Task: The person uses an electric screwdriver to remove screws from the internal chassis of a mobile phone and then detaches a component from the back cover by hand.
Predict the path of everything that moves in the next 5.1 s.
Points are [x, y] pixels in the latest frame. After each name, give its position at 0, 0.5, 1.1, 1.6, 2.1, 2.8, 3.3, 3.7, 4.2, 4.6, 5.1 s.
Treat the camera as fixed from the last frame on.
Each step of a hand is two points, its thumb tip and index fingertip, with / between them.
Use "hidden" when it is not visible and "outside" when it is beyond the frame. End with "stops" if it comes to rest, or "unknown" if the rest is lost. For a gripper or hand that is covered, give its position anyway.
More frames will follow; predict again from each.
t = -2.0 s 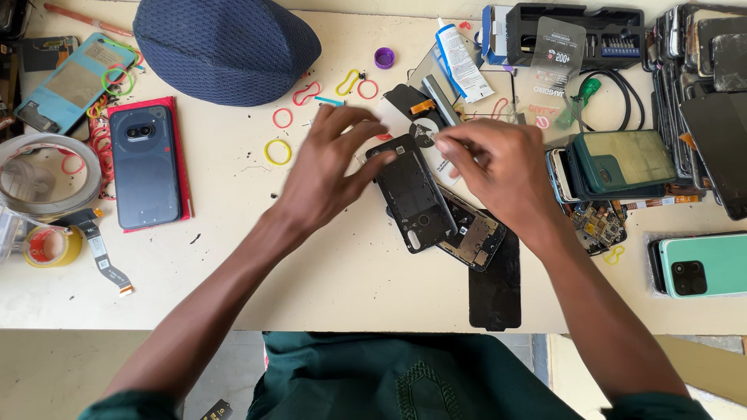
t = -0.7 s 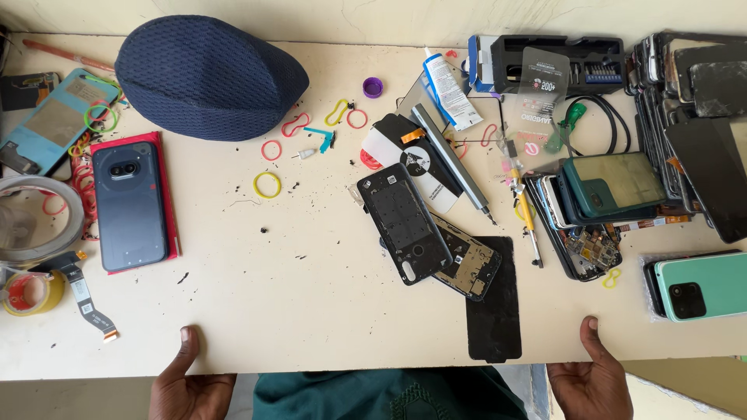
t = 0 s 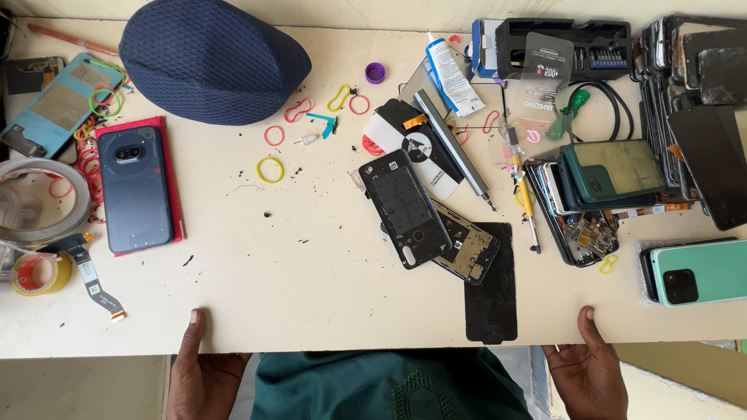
black phone back cover: [405, 209] [405, 209] [405, 190] [404, 156] [398, 163] [394, 164] [399, 167] [405, 169] [403, 167] [404, 165] [411, 169]
left hand: [197, 314]/[212, 319] [306, 265]/[321, 263] [390, 148]/[388, 128] [386, 126]/[395, 129] [382, 122]/[373, 136] [379, 128]/[365, 137] [380, 119]/[374, 143] [364, 110]/[375, 122] [368, 113]/[375, 140] [370, 113]/[372, 141] [377, 119]/[378, 146]
right hand: [588, 309]/[584, 299] [564, 305]/[550, 305] [414, 174]/[418, 155] [413, 137]/[415, 126] [406, 145]/[404, 139] [406, 144]/[401, 152] [407, 145]/[399, 156] [409, 148]/[398, 156] [409, 149]/[398, 156] [410, 144]/[397, 154] [411, 145]/[405, 151]

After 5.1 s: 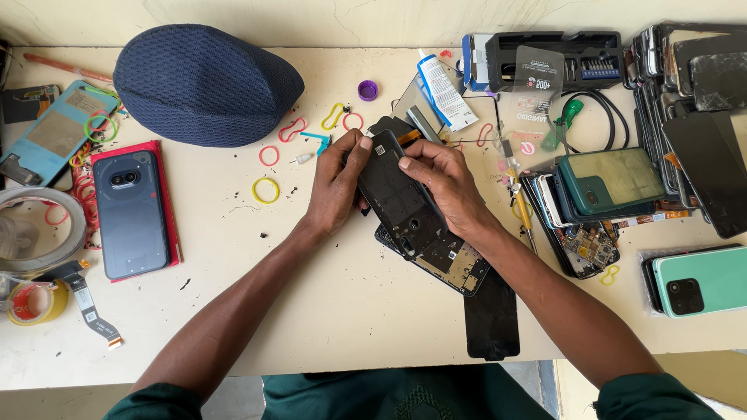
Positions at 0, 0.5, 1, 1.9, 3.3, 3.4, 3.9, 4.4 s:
black phone back cover: [397, 194] [401, 213] [413, 212] [405, 220] [358, 231] [355, 228] [357, 233] [365, 234]
left hand: [366, 138]/[370, 164] [383, 154]/[379, 181] [386, 160]/[368, 180] [387, 159]/[371, 183] [382, 164]/[365, 191] [380, 159]/[361, 188] [386, 166]/[365, 193] [382, 162]/[354, 186]
right hand: [402, 162]/[397, 167] [405, 167]/[395, 155] [408, 150]/[400, 159] [408, 157]/[403, 161] [398, 179]/[385, 175] [401, 179]/[386, 171] [398, 181]/[388, 180] [400, 174]/[388, 173]

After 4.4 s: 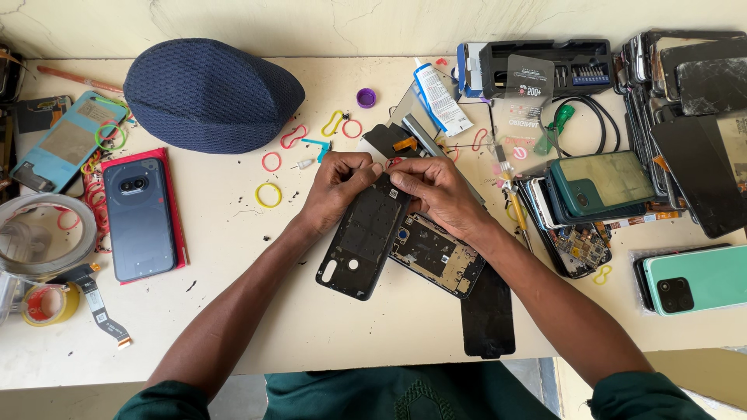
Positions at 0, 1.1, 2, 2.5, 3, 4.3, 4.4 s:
black phone back cover: [363, 237] [355, 205] [360, 162] [365, 169] [370, 188] [370, 218] [367, 214]
left hand: [379, 167]/[352, 190] [346, 135]/[367, 170] [368, 163]/[355, 135] [376, 176]/[367, 152] [374, 165]/[361, 122] [385, 194]/[382, 170] [382, 192]/[377, 169]
right hand: [397, 178]/[385, 177] [402, 169]/[393, 158] [404, 166]/[403, 161] [400, 172]/[392, 160] [397, 179]/[386, 170] [399, 165]/[399, 164] [404, 166]/[396, 159]

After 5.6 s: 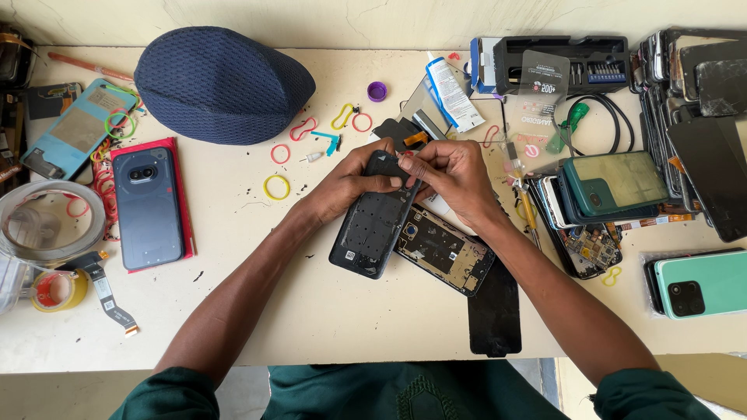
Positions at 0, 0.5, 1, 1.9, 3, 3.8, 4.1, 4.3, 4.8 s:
right hand: [406, 163]/[406, 168] [414, 166]/[410, 167] [410, 166]/[403, 165] [415, 169]/[405, 163] [408, 165]/[402, 167] [410, 162]/[401, 162] [419, 169]/[405, 161] [411, 168]/[409, 172] [424, 168]/[404, 157]

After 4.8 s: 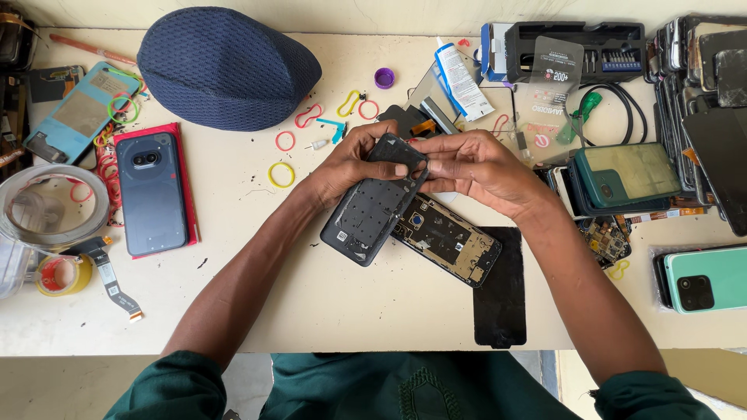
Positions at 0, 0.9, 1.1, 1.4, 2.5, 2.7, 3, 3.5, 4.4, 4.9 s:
black phone back cover: [375, 199] [377, 203] [379, 201] [377, 200] [387, 214] [384, 210] [383, 209] [384, 208] stops
left hand: [407, 176]/[390, 157] [409, 182]/[394, 163] [411, 179]/[392, 160] [408, 180]/[395, 162] [420, 193]/[426, 173] [422, 181]/[420, 174] [418, 178]/[421, 167] [416, 178]/[393, 172] [416, 174]/[394, 165] [416, 171]/[397, 163]
right hand: [434, 159]/[413, 148] [432, 165]/[418, 153] [423, 156]/[414, 147] [428, 160]/[415, 148] [412, 156]/[412, 151] [417, 158]/[410, 145] [425, 167]/[409, 143] [412, 153]/[409, 146] [428, 159]/[414, 147] [417, 154]/[410, 145]

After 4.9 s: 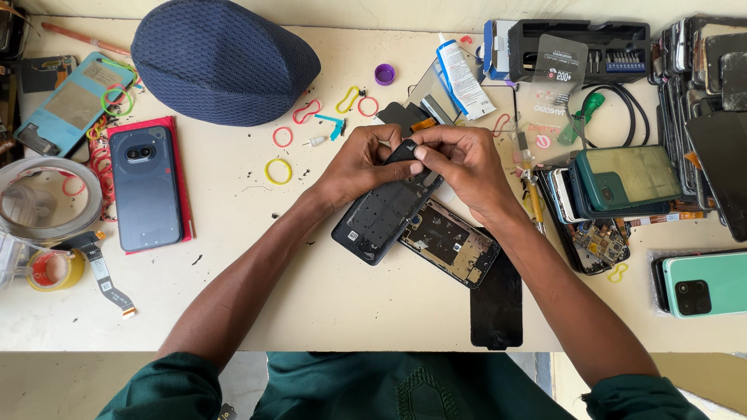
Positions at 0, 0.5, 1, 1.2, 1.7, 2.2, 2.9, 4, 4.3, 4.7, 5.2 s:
black phone back cover: [388, 203] [390, 208] [391, 203] [430, 168] [440, 160] [380, 157] [360, 199] [353, 231] stops
opened phone with exposed chassis: [445, 239] [445, 239] [445, 239] [445, 239] [445, 239] [445, 239] [439, 233] [419, 160] [417, 166] [412, 157] [409, 192]
left hand: [417, 170]/[397, 162] [425, 181]/[409, 172] [422, 176]/[402, 166] [394, 180]/[428, 138] [405, 148]/[421, 139] [373, 137]/[386, 72] [396, 174]/[378, 164] [393, 138]/[396, 146] [396, 143]/[397, 145] [389, 141]/[392, 114] [329, 107]/[420, 140]
right hand: [418, 153]/[411, 144] [413, 138]/[420, 158] [418, 146]/[418, 151] [463, 114]/[460, 121] [476, 110]/[472, 120] [455, 121]/[441, 130] [423, 260]/[427, 186] [404, 160]/[412, 138] [413, 157]/[412, 138] [412, 170]/[419, 127] [427, 181]/[422, 145]

